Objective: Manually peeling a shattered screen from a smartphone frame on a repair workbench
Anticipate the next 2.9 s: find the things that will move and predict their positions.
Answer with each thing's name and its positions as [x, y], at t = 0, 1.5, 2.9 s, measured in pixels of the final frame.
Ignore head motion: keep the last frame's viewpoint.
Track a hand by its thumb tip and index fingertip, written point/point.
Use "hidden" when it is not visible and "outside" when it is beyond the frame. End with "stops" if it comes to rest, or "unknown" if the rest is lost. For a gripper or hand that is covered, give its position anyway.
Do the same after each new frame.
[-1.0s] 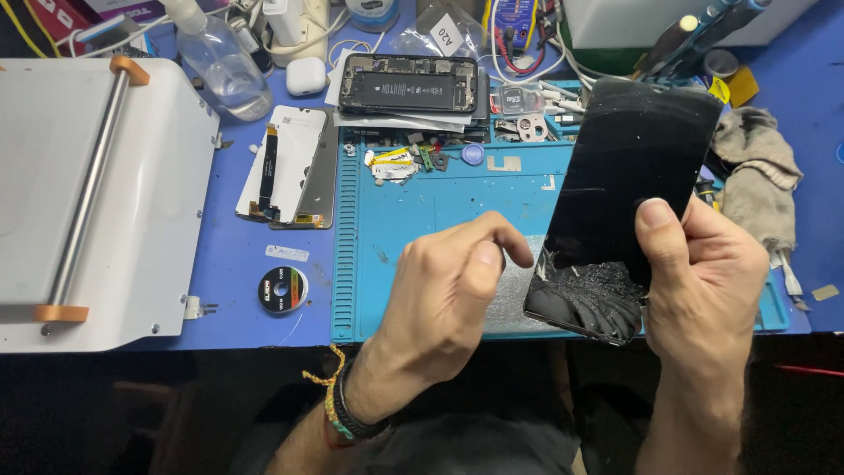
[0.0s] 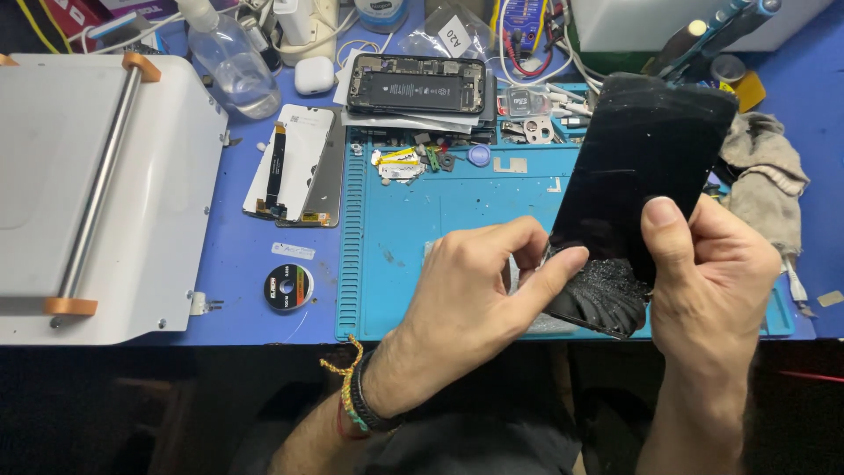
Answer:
black smartphone with shattered screen: [636, 205] [622, 215] [630, 222]
left hand: [578, 256]/[529, 282] [538, 270]/[529, 282] [540, 315]/[513, 283]
right hand: [660, 200]/[667, 260] [646, 210]/[665, 270] [652, 227]/[652, 269]

